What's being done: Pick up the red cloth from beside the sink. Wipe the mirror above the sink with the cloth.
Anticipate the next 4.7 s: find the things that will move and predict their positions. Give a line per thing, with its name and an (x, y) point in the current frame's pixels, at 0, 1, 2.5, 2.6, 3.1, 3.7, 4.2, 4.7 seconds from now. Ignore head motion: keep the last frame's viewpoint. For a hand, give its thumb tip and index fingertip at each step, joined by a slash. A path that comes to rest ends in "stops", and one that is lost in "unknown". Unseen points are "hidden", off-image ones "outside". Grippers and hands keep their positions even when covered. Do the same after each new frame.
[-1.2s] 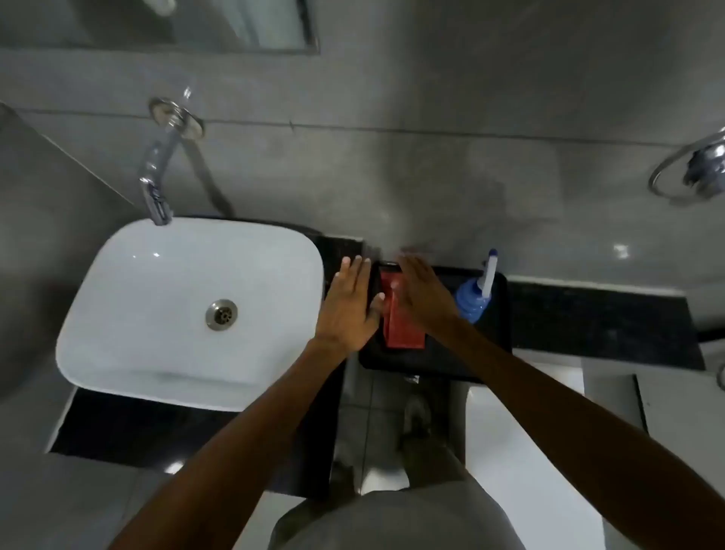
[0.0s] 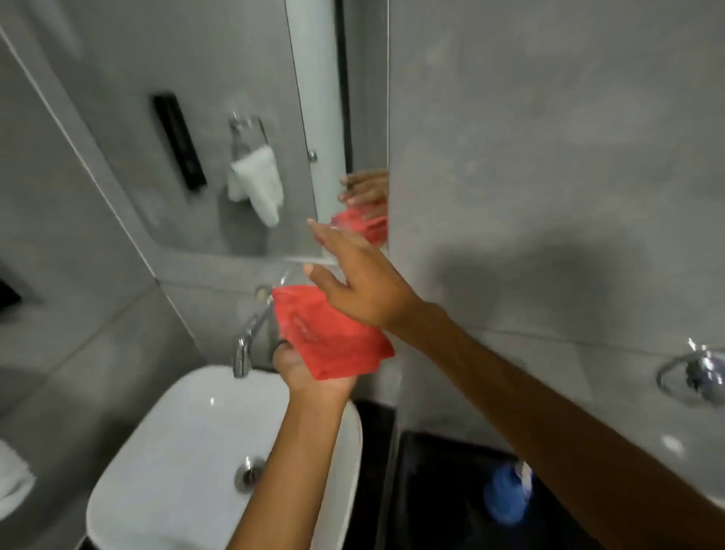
red cloth: (328, 333) outside outside (346, 26) (362, 227) (224, 203) (137, 198) outside
left hand: (304, 322)/(328, 308) outside outside (405, 41)/outside (395, 245)/(375, 204) (260, 208)/(227, 173) (138, 190)/(111, 184) outside
right hand: (310, 266)/(314, 220) outside outside outside (409, 158)/(415, 111) (248, 181)/(236, 142) (174, 176)/(153, 129) outside

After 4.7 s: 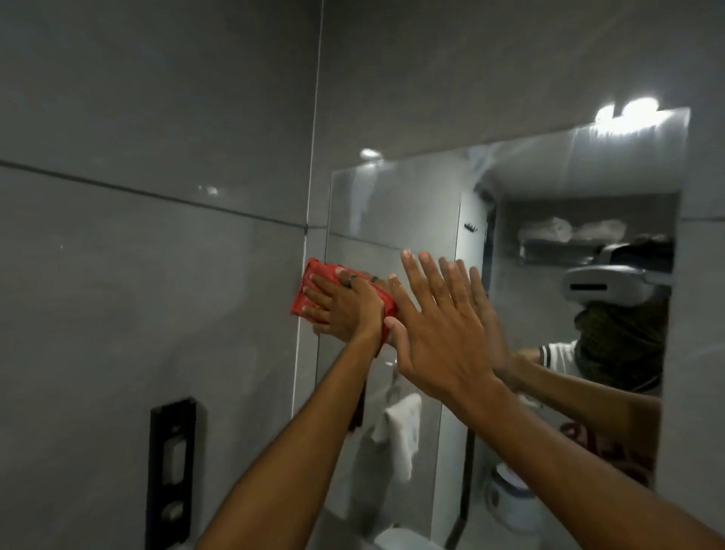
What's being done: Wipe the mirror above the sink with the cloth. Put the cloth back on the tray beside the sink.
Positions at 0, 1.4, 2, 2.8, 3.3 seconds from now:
red cloth: (343, 299) (624, 173) (602, 413) outside outside
left hand: (339, 273)/(312, 278) (689, 166)/(667, 100) (687, 442)/(624, 370) outside outside
right hand: (386, 315)/(395, 269) outside outside outside outside

